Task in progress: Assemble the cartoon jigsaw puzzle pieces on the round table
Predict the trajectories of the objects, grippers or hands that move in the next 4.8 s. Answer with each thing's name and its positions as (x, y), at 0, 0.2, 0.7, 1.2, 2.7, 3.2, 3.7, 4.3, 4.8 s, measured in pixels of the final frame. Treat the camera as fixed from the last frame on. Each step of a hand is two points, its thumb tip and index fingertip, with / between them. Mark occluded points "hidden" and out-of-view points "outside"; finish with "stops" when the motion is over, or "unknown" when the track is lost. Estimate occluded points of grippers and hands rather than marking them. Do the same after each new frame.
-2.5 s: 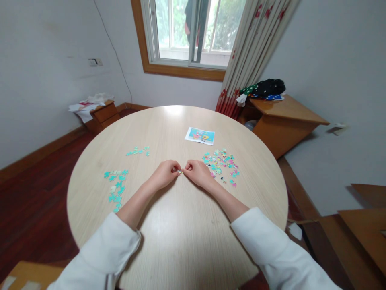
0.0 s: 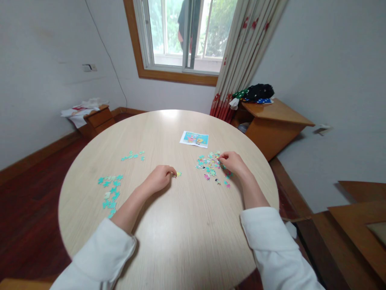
yellow patterned puzzle piece: hidden hidden hidden hidden hidden (218, 155) (212, 151) (183, 167) (177, 174)
left hand: (169, 174)/(177, 176) (169, 174)/(178, 176) (168, 174)/(177, 177) (169, 174)/(177, 176) (167, 171)/(174, 175) (167, 172)/(173, 175) (164, 169)/(170, 172) (170, 169)/(171, 170) (171, 172)/(170, 174)
right hand: (223, 161)/(219, 162) (223, 161)/(220, 163) (226, 160)/(222, 161) (222, 158)/(219, 158) (218, 160)/(218, 158) (218, 159)/(218, 156) (215, 152)/(214, 152) (184, 168)/(181, 168) (174, 177)/(176, 175)

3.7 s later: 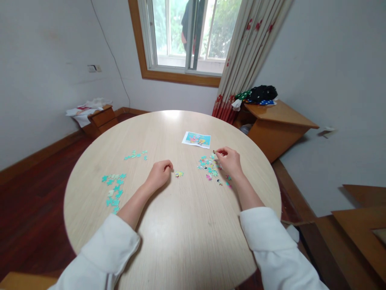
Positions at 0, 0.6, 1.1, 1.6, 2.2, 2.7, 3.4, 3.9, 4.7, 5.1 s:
yellow patterned puzzle piece: (214, 151) (186, 167) (179, 174) (176, 178) (176, 179) (176, 178) (178, 179) (178, 178) (176, 173) (176, 173)
left hand: (166, 169)/(172, 171) (172, 169)/(174, 170) (174, 172)/(172, 173) (173, 172)/(171, 174) (174, 172)/(172, 174) (174, 172)/(172, 174) (177, 175)/(175, 176) (177, 175)/(173, 177) (170, 168)/(172, 172) (167, 169)/(172, 171)
right hand: (216, 153)/(215, 153) (186, 168)/(183, 168) (177, 176)/(178, 175) (177, 178)/(176, 180) (180, 178)/(177, 180) (179, 178)/(177, 180) (193, 163)/(191, 164) (217, 157)/(213, 155) (226, 163)/(224, 162) (221, 163)/(221, 162)

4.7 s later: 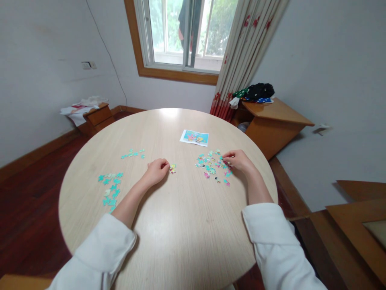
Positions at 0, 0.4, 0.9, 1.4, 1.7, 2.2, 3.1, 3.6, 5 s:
right hand: (224, 161)/(222, 159) (219, 161)/(219, 160) (219, 154)/(218, 152) (218, 155)/(219, 154) (218, 155)/(218, 156) (218, 156)/(219, 158) (221, 156)/(222, 159) (221, 160)/(222, 159) (220, 177)/(223, 175)

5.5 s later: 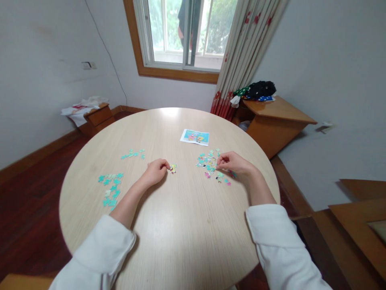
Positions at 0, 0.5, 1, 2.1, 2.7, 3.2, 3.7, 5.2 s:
turquoise puzzle piece: hidden (214, 168) (214, 168) (191, 161) (183, 165) (181, 164) (170, 156) (169, 160)
left hand: (163, 168)/(169, 170) (163, 168)/(169, 169) (164, 168)/(169, 170) (174, 165)/(174, 167) (179, 167)/(181, 168) (177, 165)/(178, 167) (166, 158)/(168, 159) (165, 160)/(167, 160)
right hand: (216, 168)/(220, 167) (214, 172)/(213, 168) (214, 172)/(214, 168) (191, 162)/(193, 164) (184, 166)/(188, 170) (185, 160)/(186, 170) (176, 173)/(170, 167) (180, 173)/(176, 163)

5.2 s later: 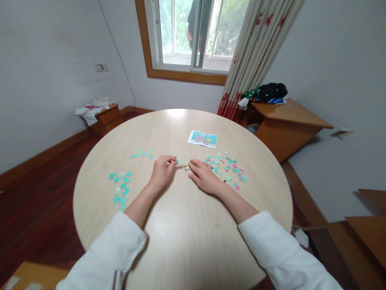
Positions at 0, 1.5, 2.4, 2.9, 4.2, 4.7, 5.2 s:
turquoise puzzle piece: (179, 161) (176, 156) (189, 165) stops
left hand: (175, 161)/(177, 161) (174, 157)/(174, 159) (185, 166)/(188, 168) (189, 167)/(188, 168) stops
right hand: (190, 175)/(186, 165) (191, 176)/(186, 166) (192, 164)/(189, 164) (191, 167)/(191, 164) (192, 167)/(191, 169) (192, 166)/(193, 170) (193, 166)/(194, 171)

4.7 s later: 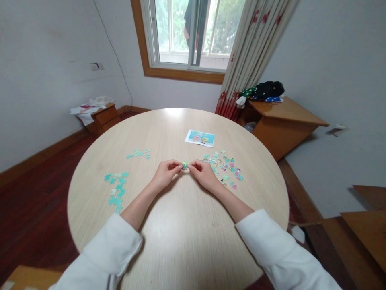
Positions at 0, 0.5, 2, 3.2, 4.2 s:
turquoise puzzle piece: (185, 166) (186, 165) (177, 165) stops
left hand: (185, 167)/(184, 168) (186, 167)/(184, 167) (176, 167)/(175, 164) (177, 167)/(176, 164) (175, 169)/(179, 165)
right hand: (187, 166)/(188, 170) (188, 166)/(189, 171) (186, 171)/(180, 167) (184, 173)/(179, 166) (184, 173)/(179, 166)

